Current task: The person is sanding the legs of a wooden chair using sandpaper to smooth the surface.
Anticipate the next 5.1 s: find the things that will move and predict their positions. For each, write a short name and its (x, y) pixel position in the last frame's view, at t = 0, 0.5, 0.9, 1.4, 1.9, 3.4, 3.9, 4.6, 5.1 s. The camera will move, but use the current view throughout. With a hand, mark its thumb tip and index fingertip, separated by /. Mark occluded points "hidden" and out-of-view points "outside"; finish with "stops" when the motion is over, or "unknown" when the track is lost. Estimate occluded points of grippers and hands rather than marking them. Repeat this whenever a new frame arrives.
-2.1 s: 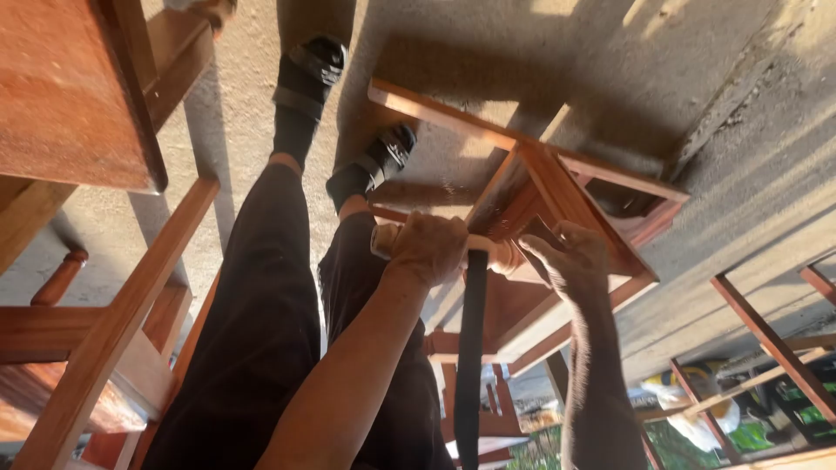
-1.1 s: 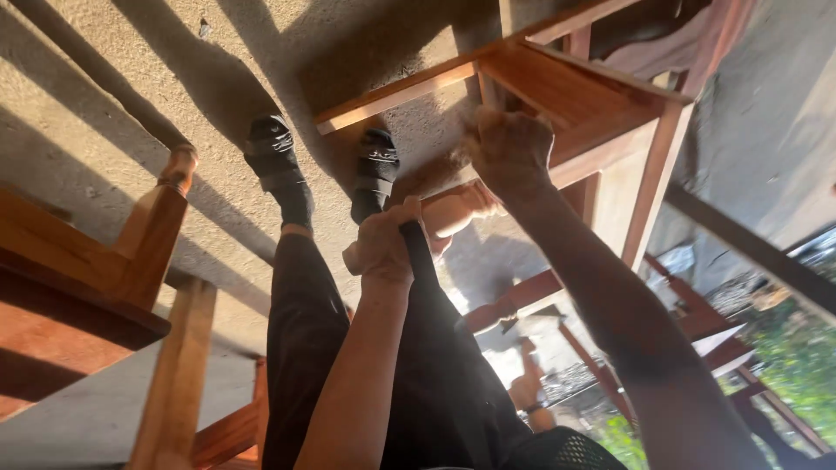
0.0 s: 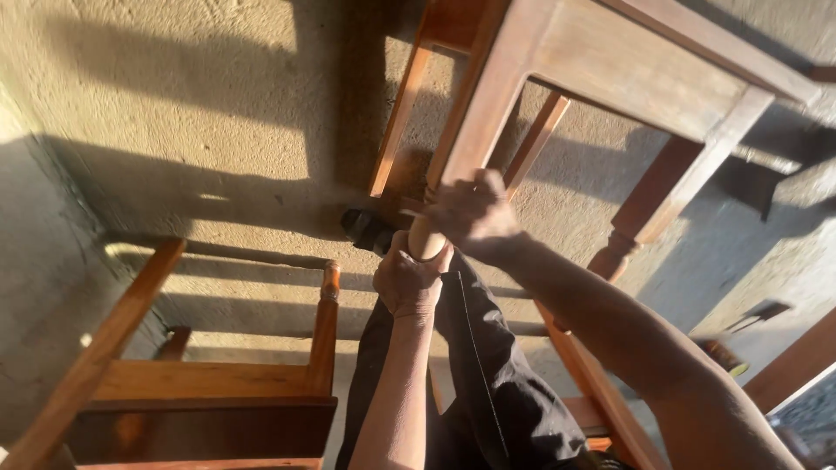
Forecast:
partly sanded wooden chair: (588, 63) (612, 93) (559, 77) (555, 60) (567, 50) (597, 57) (577, 45) (563, 36) (561, 41)
folded piece of brown sandpaper: (425, 206) (468, 212) (468, 206) (475, 220) (478, 257) (432, 241) (443, 280) (480, 233) (469, 234)
left hand: (448, 240)/(418, 242) (407, 235)/(396, 225) (450, 167)/(385, 140) (547, 88)/(468, 46) (551, 92)/(478, 61) (452, 157)/(507, 146) (440, 149)/(497, 137) stops
right hand: (427, 206)/(438, 223) (449, 211)/(448, 199) (468, 202)/(459, 219) (476, 218)/(467, 238) (479, 254)/(469, 264) (440, 233)/(425, 241) (453, 281)/(459, 270) (489, 227)/(476, 229) (491, 225)/(472, 226)

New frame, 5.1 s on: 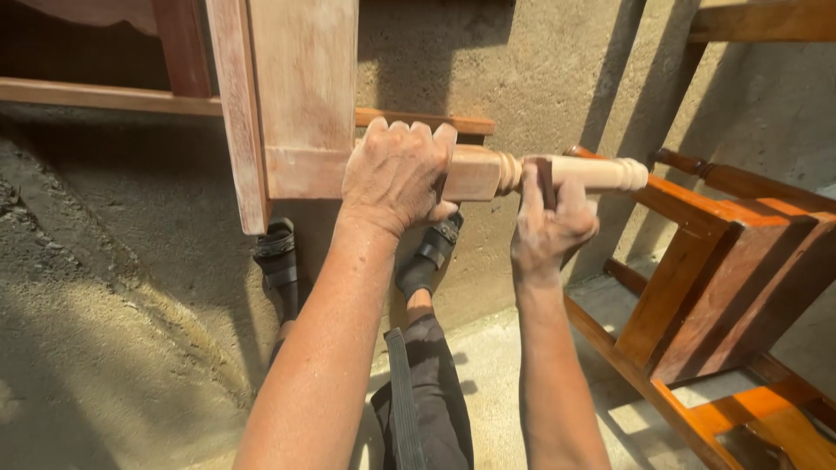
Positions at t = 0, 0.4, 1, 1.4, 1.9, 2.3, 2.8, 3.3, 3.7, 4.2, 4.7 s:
partly sanded wooden chair: (303, 89) (302, 85) (303, 73) (307, 85) (298, 44) (298, 67) (298, 53) (324, 61) (334, 126) (325, 126) (329, 138)
folded piece of brown sandpaper: (545, 183) (540, 138) (547, 234) (541, 171) (533, 130) (522, 170) (522, 168) (512, 220) (517, 169) (491, 234) (528, 182)
left hand: (443, 209)/(423, 151) (443, 212)/(426, 160) (441, 210)/(424, 154) (444, 212)/(427, 156) (444, 197)/(429, 142) (448, 209)/(433, 154) (451, 221)/(434, 164) (457, 229)/(434, 189) (461, 229)/(430, 200) (470, 214)/(423, 189) (467, 220)/(426, 185)
right hand: (536, 149)/(535, 170) (534, 144)/(539, 171) (532, 218)/(534, 227) (525, 151)/(537, 163) (524, 137)/(538, 152) (513, 168)/(518, 177) (523, 164)/(528, 167) (511, 208)/(509, 216) (507, 172)/(512, 173) (489, 230)/(492, 232) (526, 179)/(524, 207)

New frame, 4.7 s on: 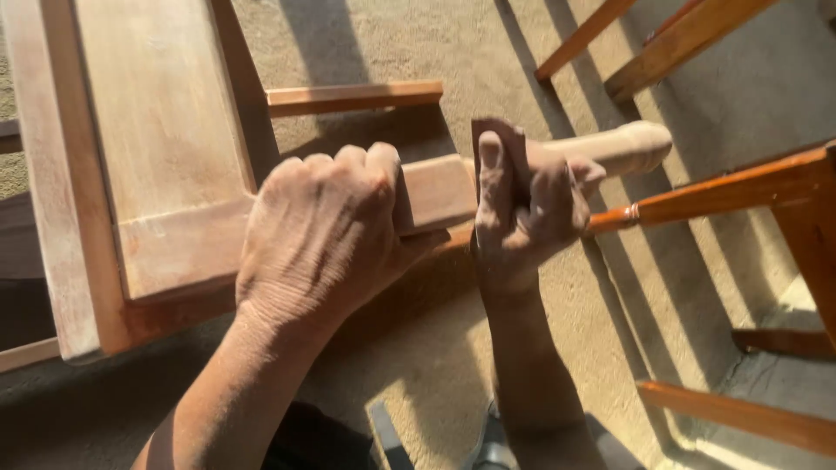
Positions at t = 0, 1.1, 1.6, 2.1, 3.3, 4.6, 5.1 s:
partly sanded wooden chair: (170, 131) (183, 125) (180, 139) (178, 146) (175, 139) (178, 156) (174, 146)
folded piece of brown sandpaper: (507, 157) (497, 229) (517, 248) (473, 123) (523, 164) (516, 142) (529, 204)
left hand: (447, 226)/(362, 191) (453, 228)/(367, 203) (452, 230)/(369, 195) (447, 232)/(376, 206) stops
right hand: (503, 154)/(526, 193) (501, 254)/(501, 223) (500, 227)/(514, 223) (470, 126)/(489, 140) (510, 156)/(508, 138) (496, 129)/(506, 141) (506, 189)/(516, 197)

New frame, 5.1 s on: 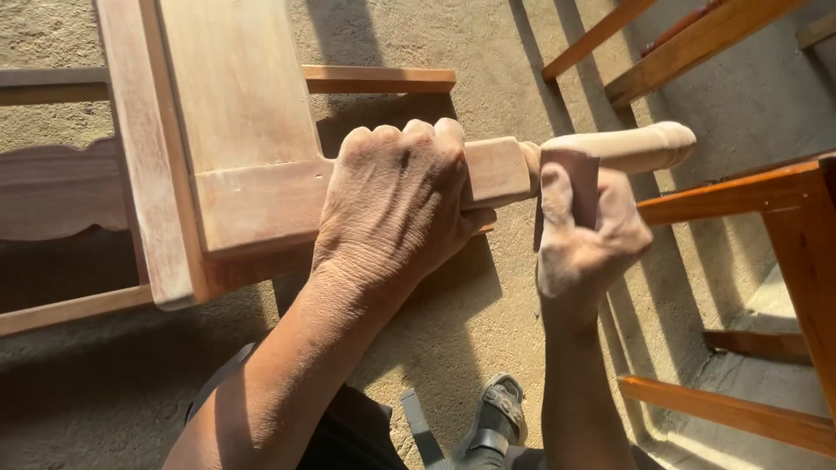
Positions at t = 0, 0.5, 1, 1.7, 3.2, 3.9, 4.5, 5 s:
partly sanded wooden chair: (243, 98) (244, 98) (254, 98) (248, 88) (253, 93) (287, 93) (292, 54) (285, 40)
folded piece of brown sandpaper: (577, 185) (532, 94) (573, 172) (577, 137) (539, 99) (551, 231) (565, 197) (558, 209)
left hand: (493, 190)/(428, 172) (492, 196)/(429, 166) (489, 189)/(427, 173) (491, 198)/(430, 161) (504, 209)/(434, 161) (507, 212)/(432, 156) (504, 201)/(430, 162) (484, 201)/(420, 161)
right hand: (558, 169)/(564, 179) (513, 103)/(530, 101) (564, 152)/(577, 166) (562, 134)/(564, 143) (517, 98)/(544, 125) (550, 221)/(533, 231) (566, 182)/(565, 200) (551, 194)/(540, 204)

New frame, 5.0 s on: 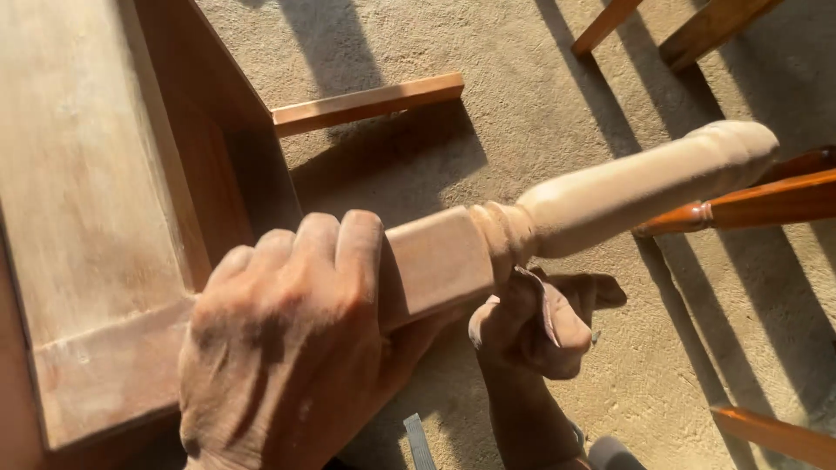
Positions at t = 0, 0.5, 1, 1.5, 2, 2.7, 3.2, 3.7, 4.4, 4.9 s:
partly sanded wooden chair: (107, 193) (122, 180) (140, 203) (109, 199) (61, 224) (19, 327) (0, 279) (75, 230) (196, 249) (260, 251)
folded piece of brown sandpaper: (538, 303) (545, 311) (543, 309) (550, 299) (446, 277) (353, 317) (569, 391) (766, 150) (781, 214) (820, 268)
left hand: (433, 309)/(344, 270) (435, 297)/(354, 243) (440, 317)/(363, 280) (440, 317)/(356, 273) (436, 314)/(359, 257) (334, 397)/(293, 347) (421, 420)/(301, 356) (562, 349)/(477, 278) (562, 322)/(485, 282) (554, 305)/(483, 270)
right hand: (524, 287)/(517, 292) (544, 247)/(533, 268) (546, 291)/(556, 294) (546, 287)/(541, 271) (438, 273)/(449, 270) (347, 319)/(356, 308) (563, 420)/(567, 402) (737, 151)/(759, 155) (759, 190)/(768, 212) (821, 225)/(829, 216)

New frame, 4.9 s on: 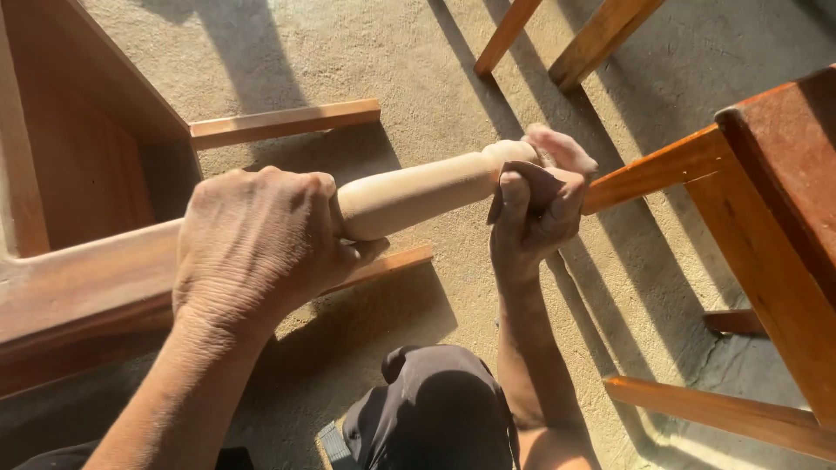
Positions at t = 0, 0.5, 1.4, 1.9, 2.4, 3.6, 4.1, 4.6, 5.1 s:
partly sanded wooden chair: (63, 157) (85, 172) (91, 176) (91, 173) (94, 147) (116, 159) (77, 176) (39, 178) (36, 179)
folded piece of brown sandpaper: (530, 188) (534, 165) (519, 158) (501, 228) (513, 206) (638, 92) (499, 78) (519, 145) (513, 78)
left hand: (363, 234)/(304, 204) (382, 247)/(308, 209) (372, 246)/(306, 211) (367, 234)/(301, 225) (383, 232)/(311, 206) (378, 239)/(316, 212) (376, 243)/(313, 215) (368, 240)/(304, 206) (375, 237)/(305, 216)
right hand: (516, 151)/(538, 151) (513, 153)/(529, 151) (515, 138)/(543, 132) (499, 215)/(529, 219) (523, 187)/(526, 202) (619, 90)/(646, 77) (473, 71)/(488, 85) (506, 121)/(508, 124) (489, 65)/(503, 74)

